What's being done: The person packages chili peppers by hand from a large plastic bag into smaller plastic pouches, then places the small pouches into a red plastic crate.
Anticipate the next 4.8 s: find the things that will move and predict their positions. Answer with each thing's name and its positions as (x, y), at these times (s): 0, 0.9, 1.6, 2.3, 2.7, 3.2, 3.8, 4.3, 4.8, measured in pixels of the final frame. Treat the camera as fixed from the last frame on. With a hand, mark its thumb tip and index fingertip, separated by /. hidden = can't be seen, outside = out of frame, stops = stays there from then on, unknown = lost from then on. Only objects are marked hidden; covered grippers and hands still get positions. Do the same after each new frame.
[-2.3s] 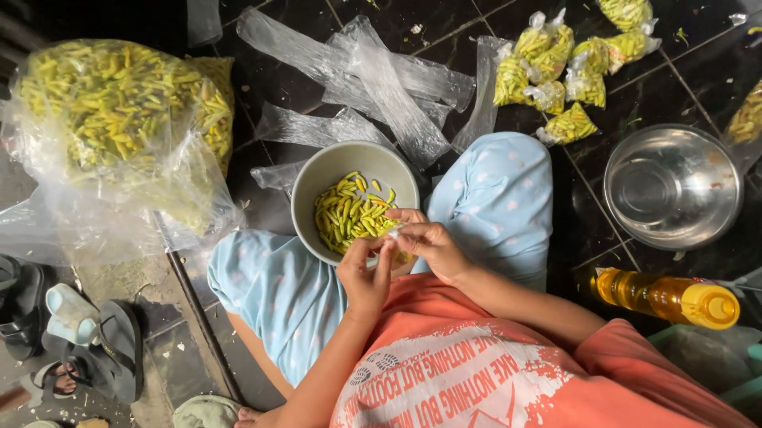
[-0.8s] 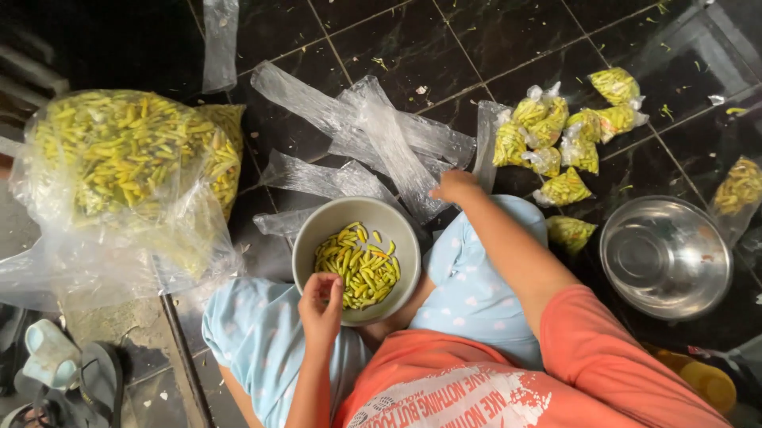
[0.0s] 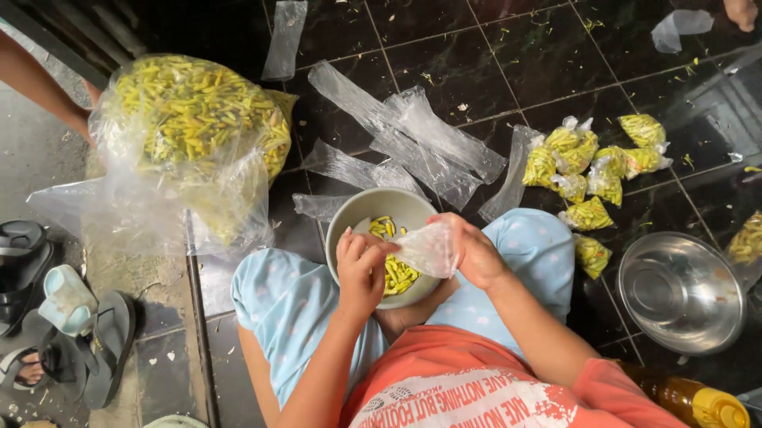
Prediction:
small clear plastic pouch: (426, 248) (353, 242) (381, 263) (376, 260) (385, 257) (323, 241) (340, 236) (380, 250) (383, 248)
left hand: (382, 250)/(400, 250) (370, 275)/(371, 268) (402, 291)/(396, 286) (367, 275)/(355, 269) (385, 289)/(386, 286) (329, 269)/(339, 259) (349, 260)/(353, 258) (393, 270)/(390, 267) (396, 269)/(395, 267)
right hand: (460, 222)/(432, 218) (396, 279)/(393, 266) (399, 259)/(401, 246) (393, 270)/(379, 273) (397, 253)/(395, 254) (347, 256)/(362, 233) (390, 245)/(386, 227) (394, 241)/(392, 224) (394, 253)/(372, 233)

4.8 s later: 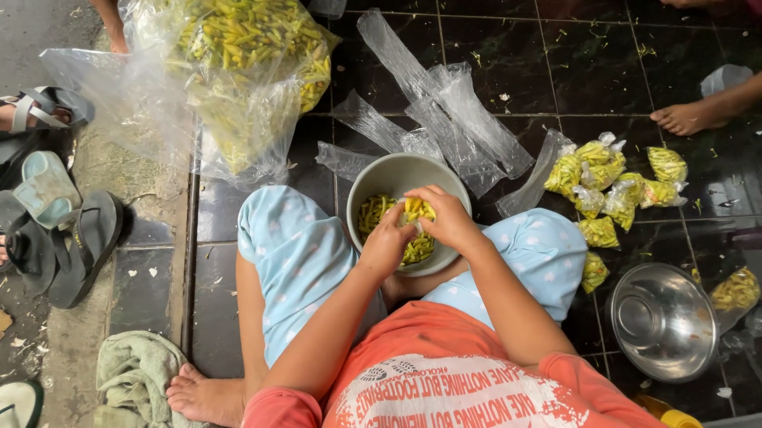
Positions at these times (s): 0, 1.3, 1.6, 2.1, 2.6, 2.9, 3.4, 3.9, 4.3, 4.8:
small clear plastic pouch: (408, 214) (409, 208) (409, 208) (381, 194) (383, 198) (390, 203) (397, 203) (395, 206) (402, 207) (384, 210)
handful of yellow-green chilies: hidden hidden hidden hidden (414, 220) (425, 218) (410, 198) (402, 208) hidden hidden
left hand: (416, 238)/(416, 236) (416, 231)/(416, 229) (414, 231)/(414, 229) (389, 212)/(392, 212) (393, 215)/(392, 219) (396, 221)/(394, 223) (407, 227)/(405, 226) (407, 227)/(405, 226) (408, 233)/(405, 230) (387, 228)/(382, 227)
right hand: (421, 221)/(405, 196) (413, 205)/(421, 182) (413, 204)/(418, 186) (397, 222)/(423, 207) (411, 232)/(408, 217) (423, 195)/(417, 198) (412, 176)/(411, 175) (428, 181)/(402, 172) (412, 210)/(410, 196) (399, 239)/(402, 220)

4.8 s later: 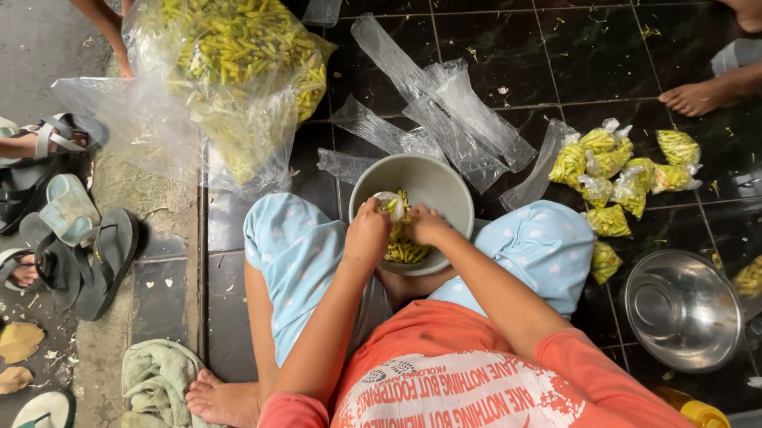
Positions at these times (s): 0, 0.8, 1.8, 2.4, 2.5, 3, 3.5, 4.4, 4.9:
small clear plastic pouch: (386, 206) (402, 201) (404, 202) (401, 203) (402, 202) (402, 198) (388, 182) (396, 196) (402, 194)
handful of yellow-green chilies: (406, 218) (437, 191) (412, 203) hidden hidden hidden hidden hidden hidden
handful of yellow-green chilies: hidden hidden hidden hidden hidden hidden (401, 242) (403, 189) hidden
left hand: (390, 224)/(384, 223) (404, 222)/(404, 217) (411, 220)/(411, 222) (407, 220)/(409, 222) (409, 222)/(410, 222) (404, 212)/(400, 212) (395, 199)/(389, 198) (408, 215)/(409, 211) (408, 214)/(408, 211)
right hand: (405, 235)/(408, 216) (422, 192)/(423, 180) (422, 204)/(413, 198) (411, 210)/(402, 195) (404, 197)/(407, 187) (418, 193)/(418, 182) (406, 260)/(399, 236) (403, 202)/(395, 187) (413, 206)/(414, 184)

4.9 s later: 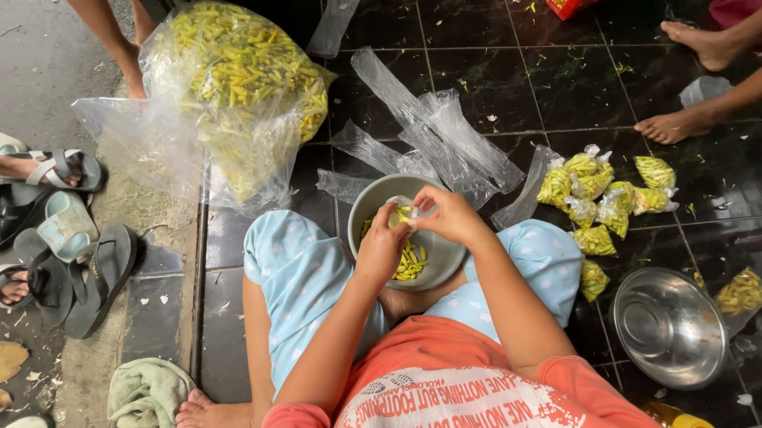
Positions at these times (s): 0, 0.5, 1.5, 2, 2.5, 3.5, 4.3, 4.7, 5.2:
small clear plastic pouch: (404, 214) (398, 219) (423, 284) (392, 308) (413, 234) (413, 239) (450, 281) (432, 267) (429, 264)
left hand: (410, 233)/(410, 231) (407, 237)/(406, 235) (428, 281)/(430, 292) (425, 275)/(413, 283) (394, 231)/(407, 252) (416, 256)/(426, 250) (437, 277)/(438, 270) (427, 262)/(433, 258) (417, 254)/(413, 248)
right hand: (415, 226)/(416, 205) (411, 225)/(407, 220) (457, 202)/(463, 207) (398, 287)/(392, 228) (398, 269)/(405, 256) (431, 252)/(434, 250) (443, 256)/(443, 244) (435, 264)/(431, 252) (433, 257)/(435, 229)

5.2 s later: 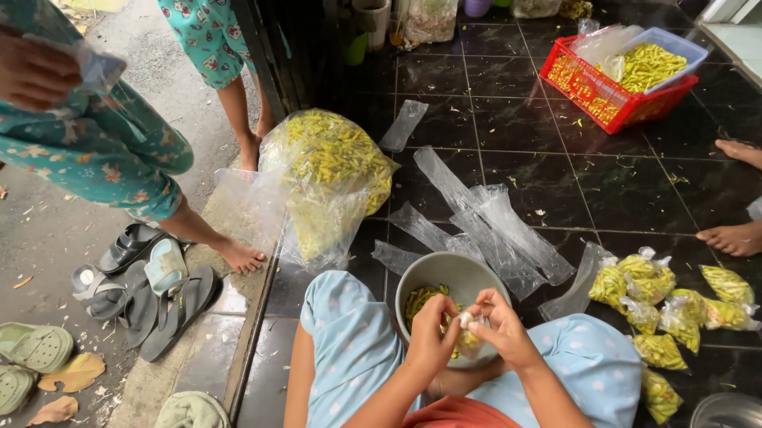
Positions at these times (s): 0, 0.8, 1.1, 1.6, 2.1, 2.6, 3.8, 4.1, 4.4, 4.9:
small clear plastic pouch: (468, 335) (454, 366) (626, 302) (630, 317) stops
small clear plastic pouch: (581, 284) (581, 284) (581, 284) (586, 277) (478, 266) (488, 280) (454, 308) (465, 312) (448, 318) (450, 281)
left hand: (457, 322)/(454, 316) (442, 333)/(448, 341) (414, 301)/(416, 304) (431, 309)/(433, 309) (468, 328)/(468, 321) (454, 321)/(458, 320) (447, 336)/(448, 329) (468, 342)/(466, 340) (435, 318)/(427, 320) (444, 313)/(439, 304)
right hand: (473, 330)/(477, 303) (453, 343)/(445, 330) (628, 289)/(635, 278) (538, 314)/(541, 313) (462, 333)/(473, 309) (484, 318)/(483, 306) (456, 319)/(459, 308) (469, 321)/(469, 307) (453, 337)/(452, 333) (457, 290)/(445, 284)

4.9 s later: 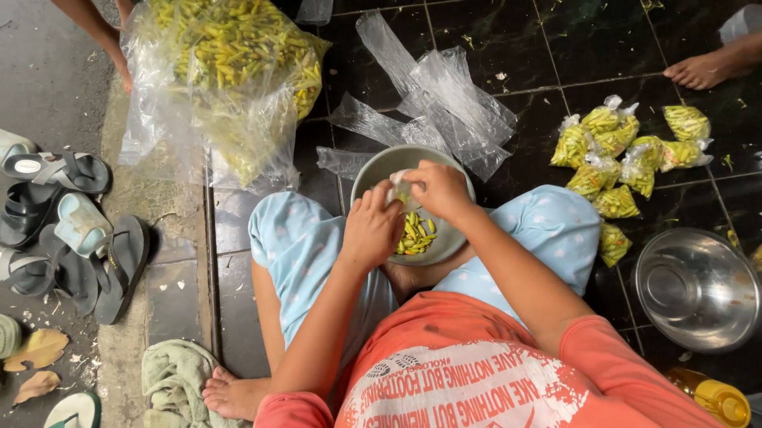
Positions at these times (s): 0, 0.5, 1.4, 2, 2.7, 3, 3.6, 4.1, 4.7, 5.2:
small clear plastic pouch: (399, 189) (368, 184) (406, 202) (410, 202) (413, 197) (411, 192) (390, 198) (403, 198) stops
handful of yellow-green chilies: hidden (394, 205) (430, 189) (415, 200) hidden hidden hidden hidden hidden hidden
handful of yellow-green chilies: hidden hidden hidden hidden hidden hidden (416, 237) (432, 193) (414, 199) (408, 200)
left hand: (402, 217)/(396, 209) (372, 206)/(379, 198) (403, 226)/(405, 219) (421, 222)/(417, 219) (423, 218)/(422, 213) (416, 214)/(416, 209) (394, 215)/(393, 214) (400, 223)/(411, 216) (413, 218)/(417, 219) (412, 221)/(417, 216)
right hand: (416, 186)/(402, 182) (377, 209)/(394, 199) (426, 182)/(423, 167) (421, 179)/(420, 169) (414, 183)/(423, 157) (413, 202)/(415, 177) (402, 252)/(409, 231) (426, 199)/(423, 180) (416, 213)/(406, 193) (411, 201)/(412, 180)

